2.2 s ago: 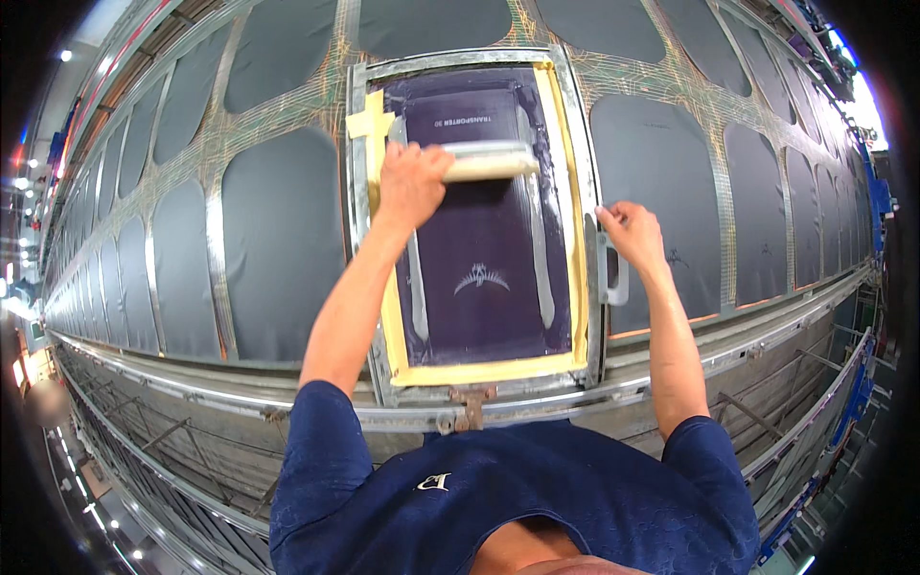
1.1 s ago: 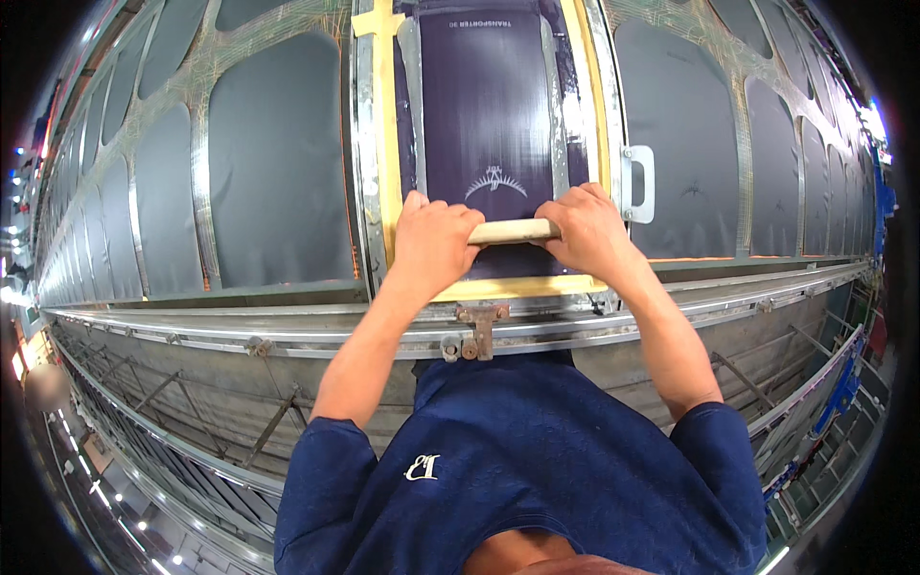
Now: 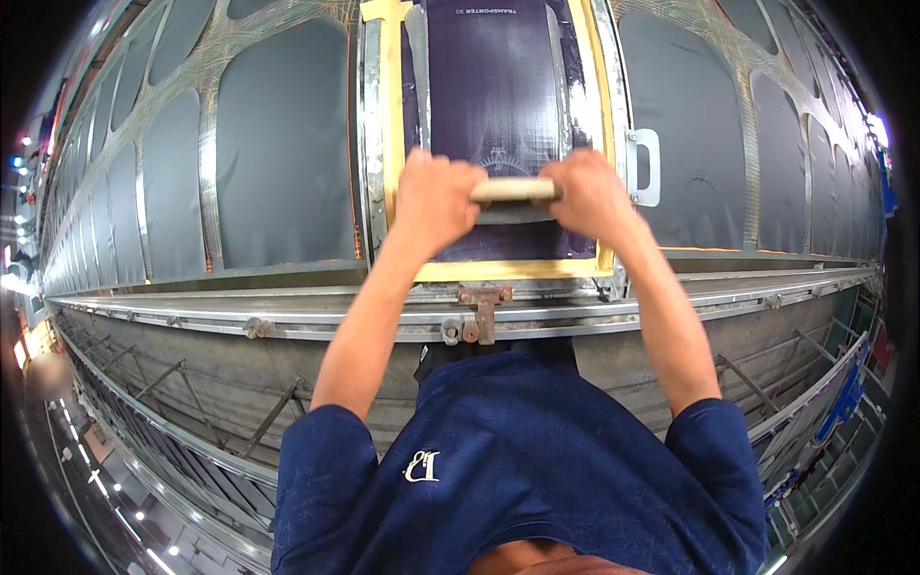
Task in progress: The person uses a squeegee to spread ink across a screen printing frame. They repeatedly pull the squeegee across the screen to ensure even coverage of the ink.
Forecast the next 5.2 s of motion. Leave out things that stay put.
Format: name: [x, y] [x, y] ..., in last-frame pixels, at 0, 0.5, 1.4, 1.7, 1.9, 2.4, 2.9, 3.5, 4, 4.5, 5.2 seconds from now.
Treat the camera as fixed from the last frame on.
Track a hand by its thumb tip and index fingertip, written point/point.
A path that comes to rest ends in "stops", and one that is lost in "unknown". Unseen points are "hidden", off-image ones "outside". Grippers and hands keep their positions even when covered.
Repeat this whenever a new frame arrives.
wooden-handled squeegee: [513, 191] [512, 225] [295, 267] [276, 113] [280, 39] [284, 43] [286, 214] [290, 6] [292, 223] [285, 244] [178, 282]
metal screen printing frame with purple mesh: [494, 101] [494, 112] [272, 141] [277, 135] [277, 135] [277, 135] [277, 135] [277, 135] [277, 135] [281, 142] [162, 187]
left hand: [474, 196]/[479, 180] [466, 241]/[475, 216] [271, 272]/[275, 255] [247, 131]/[255, 113] [258, 57]/[259, 44] [266, 72]/[266, 55] [265, 218]/[260, 211] [268, 31]/[263, 21] [268, 228]/[266, 216] [263, 256]/[261, 243] [170, 288]/[166, 280]
right hand: [543, 197]/[550, 177] [649, 118]/[654, 130] [416, 111]/[431, 119] [392, 102]/[411, 96] [303, 28]/outside [301, 56]/[318, 37] [314, 212]/[313, 199] [311, 15]/outside [314, 221]/[314, 205] [420, 105]/[443, 115] [232, 156]/[245, 159]

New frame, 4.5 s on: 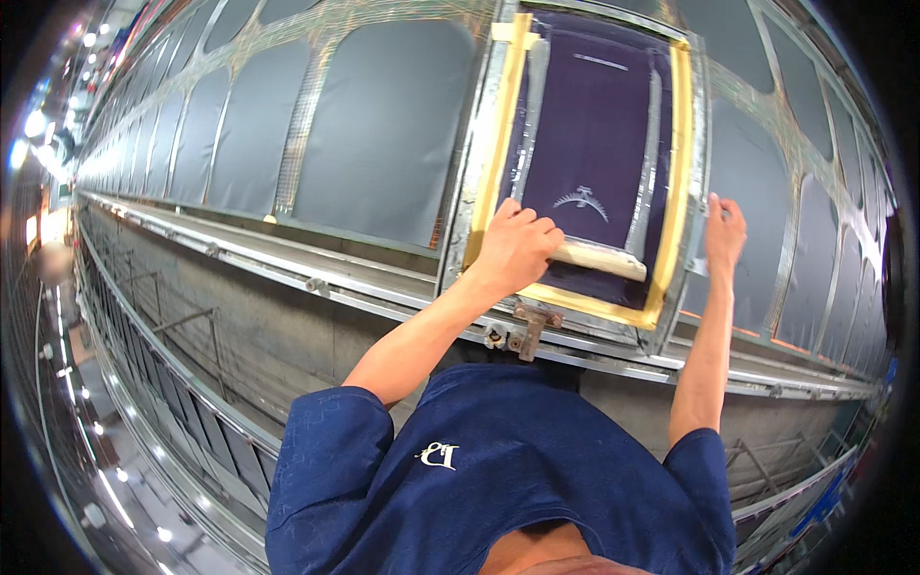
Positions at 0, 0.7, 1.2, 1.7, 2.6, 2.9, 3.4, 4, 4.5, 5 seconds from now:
wooden-handled squeegee: [581, 254] [358, 234] [390, 98] [421, 2] [402, 56] [429, 1] [389, 158] [364, 206] [247, 187] [248, 186]
metal screen printing frame with purple mesh: [588, 149] [380, 107] [386, 109] [386, 109] [386, 109] [386, 109] [386, 109] [388, 116] [265, 115] [269, 120]
left hand: [534, 254]/[548, 242] [330, 236]/[336, 224] [354, 104]/[368, 89] [398, 19]/[398, 6] [374, 67]/[373, 60] [403, 15]/[400, 7] [358, 161]/[357, 155] [338, 207]/[344, 197] [235, 196]/[236, 185] [233, 188]/[238, 178]
right hand: [713, 194]/[715, 205] [522, 128]/[529, 140] [502, 113]/[518, 111] [435, 17]/[455, 9] [426, 69]/[434, 60] [445, 14]/[457, 5] [414, 171]/[419, 158] [538, 128]/[550, 136] [346, 112]/[360, 113] [343, 122]/[356, 124]

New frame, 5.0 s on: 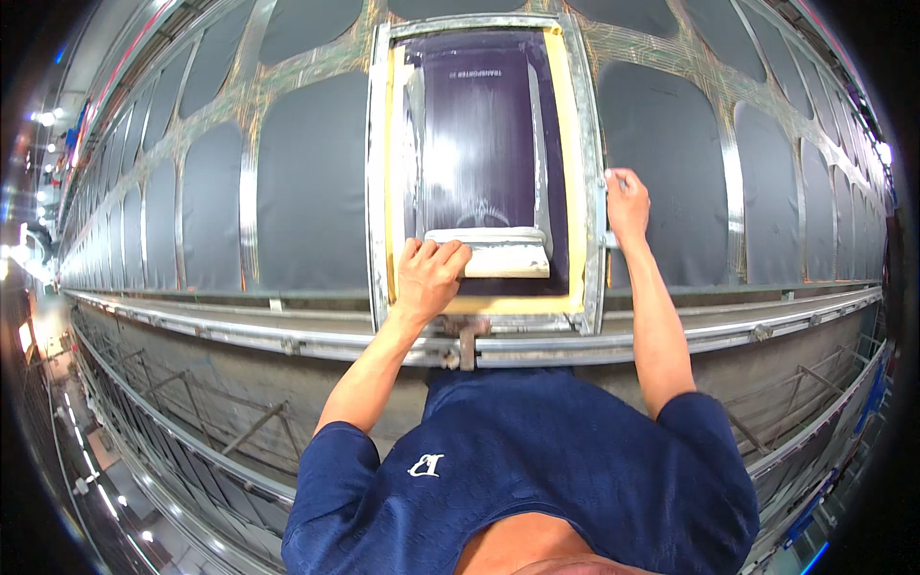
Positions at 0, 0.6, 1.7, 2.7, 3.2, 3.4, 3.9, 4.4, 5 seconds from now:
wooden-handled squeegee: [486, 259] [478, 38] [481, 47] [493, 259] [439, 261] [329, 263] [319, 286] [321, 82] [322, 158]
metal screen printing frame with purple mesh: [480, 161] [480, 159] [480, 159] [480, 159] [434, 156] [334, 174] [322, 181] stops
left hand: [444, 264]/[463, 249] [455, 56]/[448, 43] [456, 61]/[445, 48] [453, 269]/[461, 259] [402, 273]/[412, 256] [311, 272]/[312, 259] [297, 288]/[302, 275] [303, 100]/[299, 90] [302, 175]/[303, 161]
right hand: [608, 173]/[610, 173] [503, 50]/[509, 32] [508, 60]/[513, 47] [592, 163]/[608, 153] [579, 150]/[585, 158] [449, 159]/[460, 162] [433, 167]/[448, 170] [319, 79]/[331, 53] [339, 166]/[346, 152]

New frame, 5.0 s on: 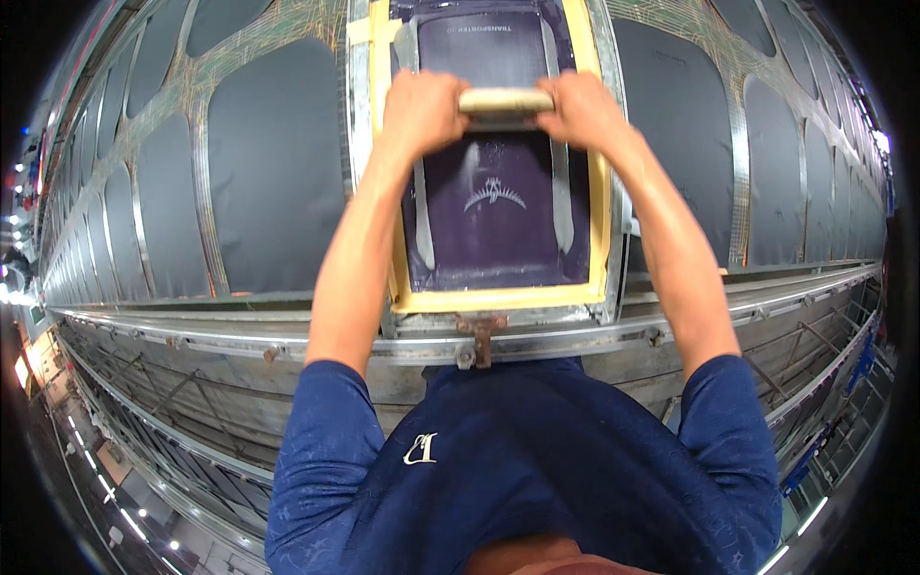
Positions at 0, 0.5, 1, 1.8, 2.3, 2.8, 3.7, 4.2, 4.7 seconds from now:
wooden-handled squeegee: [505, 102] [507, 113] outside [509, 251] [425, 250] [302, 306] [275, 54] [302, 266] [228, 236]
metal screen printing frame with purple mesh: [492, 126] [492, 126] [492, 126] [492, 126] [412, 118] [279, 158] stops
left hand: [465, 120]/[466, 101] [466, 127]/[464, 112] outside [465, 261]/[476, 242] [390, 267]/[395, 245] [283, 317]/[283, 298] [265, 72]/[265, 55] [288, 288]/[282, 270] [245, 253]/[235, 253]
right hand: [536, 118]/[543, 102] [543, 127]/[549, 112] outside [650, 135]/[663, 134] [581, 125]/[584, 132] [414, 139]/[429, 143] [497, 307]/[505, 297] [487, 292]/[494, 282] [472, 298]/[474, 289]

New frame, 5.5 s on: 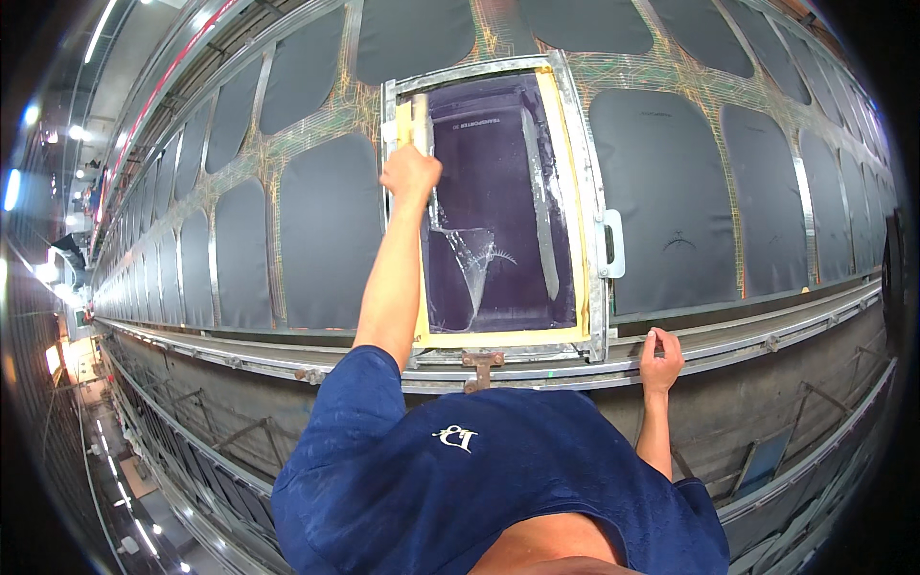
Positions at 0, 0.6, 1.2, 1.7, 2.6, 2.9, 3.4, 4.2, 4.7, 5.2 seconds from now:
wooden-handled squeegee: [413, 137] [476, 101] [484, 135] [502, 283] [491, 158] [506, 295] [502, 301] [378, 344] [368, 186] [367, 102]
metal screen printing frame with purple mesh: [486, 201] [486, 201] [486, 201] [486, 201] [486, 201] [486, 201] [489, 199] [368, 213] [374, 210] [374, 210]
left hand: [427, 159]/[412, 160] [456, 116]/[453, 107] [458, 151]/[454, 139] [466, 288]/[468, 281] [465, 174]/[461, 163] [471, 306]/[472, 295] [475, 316]/[479, 296] [357, 353]/[362, 340] [343, 195]/[349, 185] [352, 123]/[349, 109]
right hand: [653, 333]/[655, 329] [500, 109]/[504, 91] [515, 143]/[521, 129] [540, 288]/[542, 277] [521, 166]/[524, 153] [537, 305]/[539, 281] [620, 187]/[629, 195] [479, 196]/[490, 200] [483, 212]/[498, 211] [382, 112]/[395, 96]

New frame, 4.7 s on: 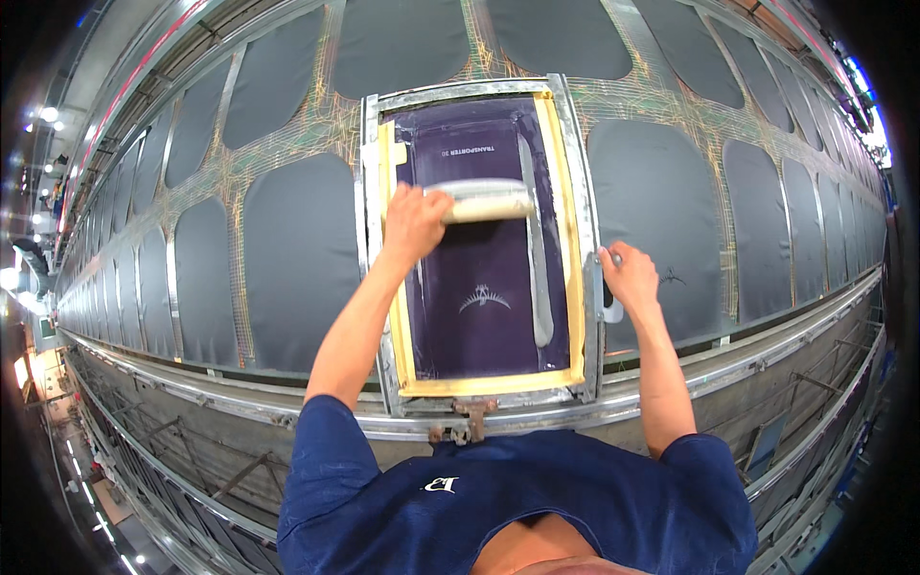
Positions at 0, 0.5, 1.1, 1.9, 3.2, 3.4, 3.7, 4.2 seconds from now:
wooden-handled squeegee: [471, 207] [467, 103] [495, 301] [466, 99] [490, 346] [394, 340] [307, 351] [306, 304]
metal screen printing frame with purple mesh: [477, 237] [477, 237] [477, 237] [477, 237] [472, 250] [371, 256] [286, 273] [292, 266]
left hand: [433, 215]/[447, 204] [448, 126]/[438, 108] [462, 310]/[463, 297] [450, 121]/[439, 94] [449, 354]/[458, 342] [365, 346]/[368, 335] [289, 364]/[289, 357] [284, 307]/[290, 299]
right hand: [601, 249]/[610, 247] [490, 120]/[499, 103] [526, 304]/[530, 290] [492, 112]/[495, 98] [623, 226]/[630, 230] [519, 230]/[527, 232] [410, 244]/[423, 244] [418, 260]/[433, 259]

